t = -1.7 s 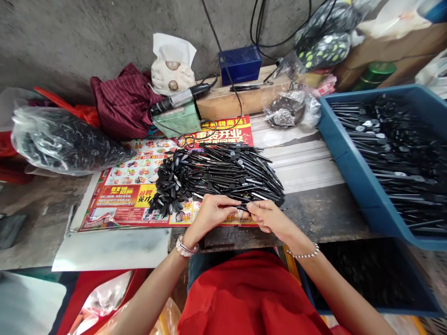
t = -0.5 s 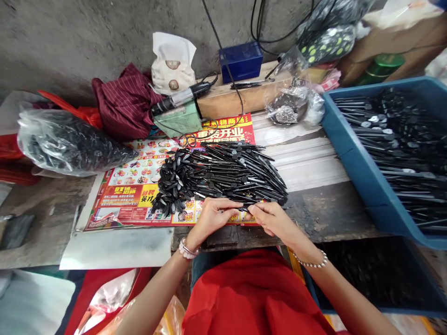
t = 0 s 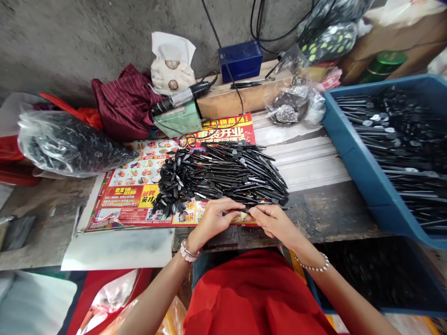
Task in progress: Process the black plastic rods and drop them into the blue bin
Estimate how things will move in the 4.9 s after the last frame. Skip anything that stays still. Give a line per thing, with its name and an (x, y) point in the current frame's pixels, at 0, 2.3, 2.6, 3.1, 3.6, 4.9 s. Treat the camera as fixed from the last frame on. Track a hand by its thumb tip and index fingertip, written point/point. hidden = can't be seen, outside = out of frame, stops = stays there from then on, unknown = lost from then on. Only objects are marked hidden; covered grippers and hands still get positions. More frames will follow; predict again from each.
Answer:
black plastic rod: hidden (268, 211) (269, 215) (281, 225) (282, 236) (303, 205)
left hand: (240, 212)/(247, 209) (182, 203)/(187, 202) (186, 205)/(194, 200) (184, 202)/(191, 199) (192, 196)/(196, 192) (175, 190)/(178, 186)
right hand: (249, 208)/(248, 222) (311, 252)/(304, 242) (273, 215)/(270, 213) (282, 230)/(282, 228) (291, 236)/(285, 232) (294, 205)/(293, 202)

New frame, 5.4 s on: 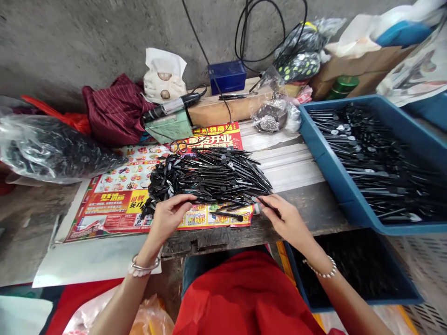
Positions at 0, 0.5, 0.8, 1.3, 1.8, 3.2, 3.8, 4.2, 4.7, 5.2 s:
black plastic rod: (267, 205) (243, 226) (245, 222) (246, 222) (241, 211) (240, 214) (241, 215) (240, 220) (267, 218) hidden
left hand: (191, 203)/(195, 199) (224, 225)/(232, 223) (223, 219)/(231, 216) (227, 218)/(235, 217) (224, 210)/(231, 207) (224, 212)/(231, 211) (227, 213)/(232, 209) (228, 215)/(234, 215) (222, 209)/(227, 208) (209, 204)/(208, 200)
right hand: (264, 206)/(256, 200) (246, 226)/(237, 220) (249, 223)/(240, 218) (241, 223)/(236, 225) (237, 211)/(241, 223) (236, 214)/(234, 223) (239, 216)/(232, 215) (241, 222)/(234, 216) (266, 221)/(259, 216) (378, 283)/(377, 281)

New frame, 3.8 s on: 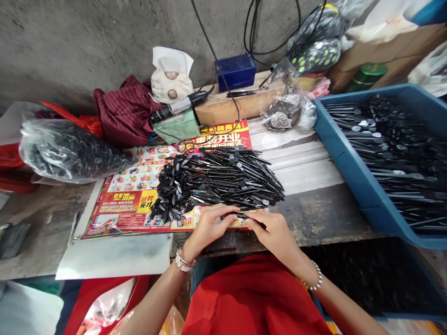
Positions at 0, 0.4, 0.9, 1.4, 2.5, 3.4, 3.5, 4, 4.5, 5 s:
black plastic rod: (251, 219) (251, 224) (279, 223) hidden hidden hidden hidden hidden hidden hidden
black plastic rod: hidden hidden hidden hidden hidden (287, 189) (294, 198) (266, 226) (259, 236) (249, 233)
small black plastic piece: hidden hidden hidden hidden hidden hidden hidden hidden (185, 195) (235, 229)
left hand: (236, 216)/(242, 212) (237, 218)/(244, 218) (231, 212)/(236, 211) (217, 205)/(216, 201) (212, 212)/(215, 211) (173, 217)/(178, 215) (184, 216)/(187, 212) (185, 209)/(192, 205) (182, 202)/(187, 190) (236, 226)/(238, 228)
right hand: (249, 219)/(242, 218) (251, 226)/(244, 219) (279, 225)/(271, 219) (406, 296)/(404, 294) (352, 273)/(346, 270) (281, 192)/(287, 190) (287, 200)/(289, 195) (266, 229)/(272, 231) (256, 229)/(248, 229) (241, 231)/(238, 231)

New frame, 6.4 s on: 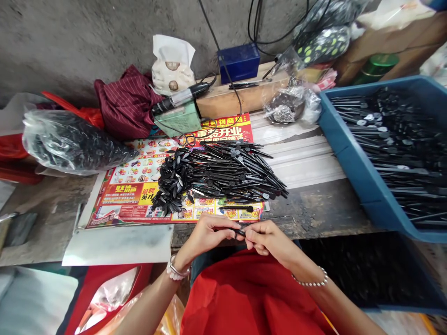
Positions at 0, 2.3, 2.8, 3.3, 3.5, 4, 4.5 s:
black plastic rod: (237, 207) (237, 207) (237, 207) (238, 214) (251, 216) (281, 213) (269, 212)

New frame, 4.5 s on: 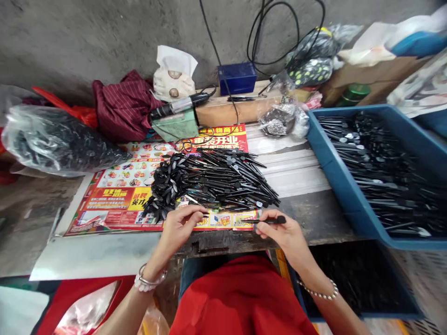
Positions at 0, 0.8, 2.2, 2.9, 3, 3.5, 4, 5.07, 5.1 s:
black plastic rod: (264, 221) (252, 235) (248, 210) (247, 211) (247, 211) (245, 211) (246, 213) hidden hidden
small black plastic piece: (205, 215) (235, 221) (238, 208) (237, 208) (238, 208) (236, 208) (238, 210) hidden hidden
left hand: (202, 213)/(207, 213) (232, 219)/(237, 222) (233, 208)/(238, 207) (232, 207)/(237, 206) (233, 208)/(237, 206) (233, 209)/(239, 206) (235, 211)/(240, 209) (232, 213)/(233, 212) (232, 213)/(232, 212)
right hand: (258, 224)/(260, 222) (249, 232)/(251, 248) (245, 206)/(246, 221) (244, 206)/(247, 221) (244, 209)/(243, 220) (249, 216)/(241, 210) (250, 215)/(241, 211) (384, 285)/(381, 289) (382, 286)/(379, 290)

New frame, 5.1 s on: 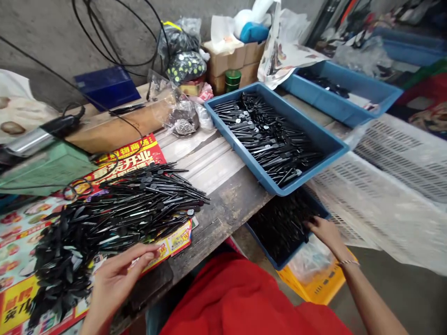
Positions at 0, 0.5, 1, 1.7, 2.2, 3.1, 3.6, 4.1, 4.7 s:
black plastic rod: hidden hidden hidden hidden (200, 249) (191, 272) (194, 268) (178, 275) (161, 265)
left hand: (152, 255)/(156, 250) (148, 262)/(153, 259) (142, 269)/(150, 266) (98, 306)/(110, 298) (55, 321)/(80, 294) (84, 299)/(99, 282) (58, 302)/(62, 292) (24, 305)/(22, 291) (143, 292)/(145, 287)
right hand: (305, 221)/(305, 225) (294, 221)/(294, 222) (259, 237)/(257, 236) (206, 201)/(207, 197) (193, 255)/(200, 246) (185, 274)/(186, 266) (186, 268)/(185, 265) (172, 278)/(173, 275) (149, 276)/(159, 272)

